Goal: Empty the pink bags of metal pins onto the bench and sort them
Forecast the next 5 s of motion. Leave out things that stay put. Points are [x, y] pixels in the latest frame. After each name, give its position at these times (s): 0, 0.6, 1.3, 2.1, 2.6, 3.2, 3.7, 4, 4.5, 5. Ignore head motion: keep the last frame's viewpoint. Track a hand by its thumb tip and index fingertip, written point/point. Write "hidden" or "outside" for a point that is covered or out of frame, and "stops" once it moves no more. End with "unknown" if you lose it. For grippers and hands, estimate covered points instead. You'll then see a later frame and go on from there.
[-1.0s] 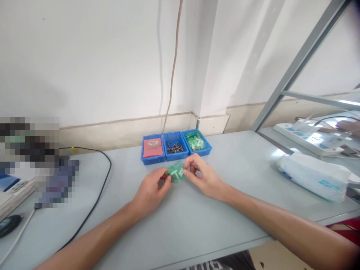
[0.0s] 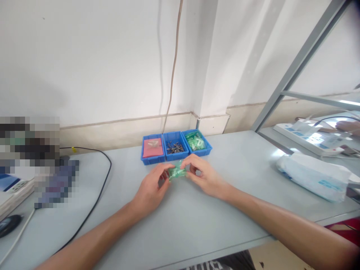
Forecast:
small green bag of parts: [177, 172] [176, 172] [176, 174] [175, 172] [177, 173] [178, 168] [195, 141] [194, 140] [194, 139] hidden
left hand: [169, 177]/[174, 168] [172, 176]/[167, 184] [171, 178]/[167, 184] [171, 174]/[168, 183] [168, 173]/[170, 180] [170, 177]/[176, 174] [171, 177]/[175, 172] [171, 176]/[174, 172] [168, 173]/[172, 170] [165, 170]/[160, 158]
right hand: [185, 172]/[182, 171] [182, 173]/[183, 167] [180, 179]/[180, 177] [184, 173]/[179, 171] [184, 173]/[180, 170] [185, 167]/[186, 165] [202, 147]/[199, 144] [200, 147]/[198, 142] [196, 149]/[199, 135] [191, 160]/[184, 154]

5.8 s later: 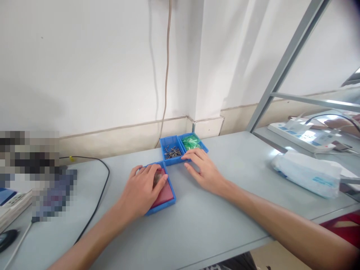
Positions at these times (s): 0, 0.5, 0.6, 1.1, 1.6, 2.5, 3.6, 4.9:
stack of pink bags: [160, 189] [160, 190] [160, 189] [154, 197] [156, 187] [168, 181] [177, 179] [165, 194]
blue plastic bin: [158, 191] [158, 191] [158, 191] [154, 197] [157, 192] [157, 192] [145, 170] [151, 157]
left hand: [165, 175]/[162, 172] [166, 178]/[160, 178] [165, 176]/[160, 178] [163, 177]/[159, 183] [161, 180]/[160, 164] [169, 172]/[160, 164] [157, 178]/[152, 158] [154, 168]/[155, 159]
right hand: [187, 164]/[182, 160] [187, 164]/[181, 160] [187, 164]/[181, 161] [186, 165]/[181, 162] [187, 165]/[181, 163] [181, 187]/[171, 170] [182, 175]/[183, 177] [171, 186]/[171, 175]

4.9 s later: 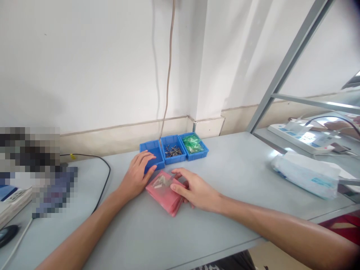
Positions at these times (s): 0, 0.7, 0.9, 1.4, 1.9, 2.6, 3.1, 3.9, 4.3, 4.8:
stack of pink bags: [166, 192] [156, 201] [163, 199] [144, 185] [139, 187] stops
blue plastic bin: [173, 149] [173, 149] [173, 149] [173, 149] [172, 149] [181, 170] [177, 160] [178, 157] [175, 157] [174, 157]
pile of metal pins: [173, 151] [173, 151] [173, 151] [173, 151] [173, 151] [182, 175] [181, 166] [180, 168] [176, 175] [177, 185]
left hand: [154, 167]/[156, 158] [154, 160]/[156, 161] [181, 208]/[179, 191] [169, 205]/[161, 205] [177, 196]/[170, 199] [180, 193]/[181, 189] [169, 186]/[174, 185] [185, 203]/[181, 181] [183, 202]/[182, 183] [184, 202]/[185, 181]
right hand: [172, 185]/[171, 174] [175, 192]/[171, 189] [183, 173]/[178, 175] [189, 161]/[185, 152] [184, 168]/[177, 158] [190, 157]/[196, 165] [191, 157]/[188, 153] [187, 164]/[192, 146] [184, 168]/[187, 147] [186, 170]/[184, 150]

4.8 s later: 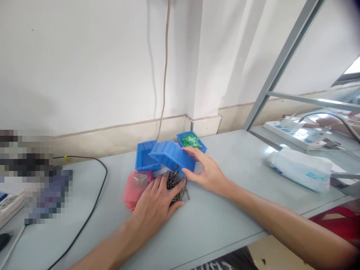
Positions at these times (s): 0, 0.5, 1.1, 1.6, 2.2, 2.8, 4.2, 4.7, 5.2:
blue plastic bin: [173, 157] [173, 152] [178, 153] [169, 148] [170, 150] [169, 149] [172, 149] stops
left hand: [183, 201]/[184, 181] [183, 201]/[181, 178] [171, 186]/[178, 179] [159, 174]/[169, 170] [166, 174]/[172, 165] [160, 167]/[162, 158] [162, 171]/[166, 158] stops
right hand: [184, 169]/[182, 150] [184, 166]/[185, 146] [190, 149]/[190, 148] [191, 151]/[189, 148] [187, 156]/[186, 154] [189, 156]/[183, 155] [190, 165]/[177, 156] [190, 165]/[177, 156] [194, 154]/[182, 143]

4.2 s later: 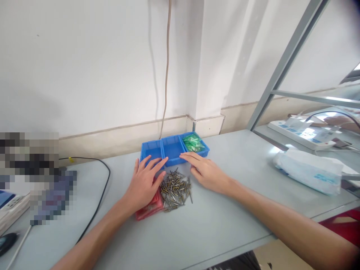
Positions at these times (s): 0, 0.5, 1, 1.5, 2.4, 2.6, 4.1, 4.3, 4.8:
blue plastic bin: [194, 146] [194, 146] [194, 146] [194, 146] [194, 146] [196, 145] [198, 147] [198, 146] [201, 150]
pile of green bags: [193, 143] [193, 143] [193, 143] [193, 143] [193, 143] [193, 143] [197, 145] [198, 145] [200, 149]
left hand: [164, 172]/[168, 159] [165, 173]/[168, 159] [165, 174]/[168, 159] [162, 171]/[165, 157] [200, 197]/[195, 177] [191, 186]/[185, 177] [188, 188]/[186, 176] stops
right hand: [193, 166]/[179, 157] [193, 166]/[179, 157] [196, 155]/[184, 144] [205, 140]/[204, 132] [208, 140]/[210, 142] [206, 142]/[206, 142] [207, 148]/[211, 151] [207, 145]/[212, 147] [207, 146]/[206, 147]

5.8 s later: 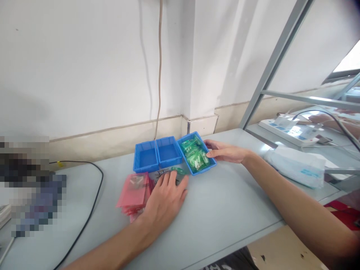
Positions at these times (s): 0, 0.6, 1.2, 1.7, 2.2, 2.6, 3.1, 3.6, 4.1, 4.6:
blue plastic bin: [197, 154] [195, 149] [190, 153] [191, 152] [194, 150] [195, 150] [195, 151] [195, 145] [197, 138] [194, 138]
pile of green bags: [196, 155] [194, 151] [188, 159] [188, 164] [188, 167] [190, 169] [193, 175] [196, 175] stops
left hand: [183, 189]/[185, 178] [185, 189]/[194, 172] [182, 189]/[194, 177] [178, 190]/[196, 178] [176, 190]/[199, 175] [177, 190]/[200, 176] [177, 190]/[202, 177] [184, 188]/[193, 169] [187, 191]/[186, 170] [192, 194]/[187, 173]
right hand: [207, 155]/[199, 148] [205, 156]/[202, 143] [201, 167]/[200, 147] [201, 169]/[201, 148] [203, 169]/[204, 148] [203, 167]/[206, 150] [206, 166]/[207, 151] [206, 161]/[206, 145] [203, 149]/[210, 133] [202, 133]/[202, 137]

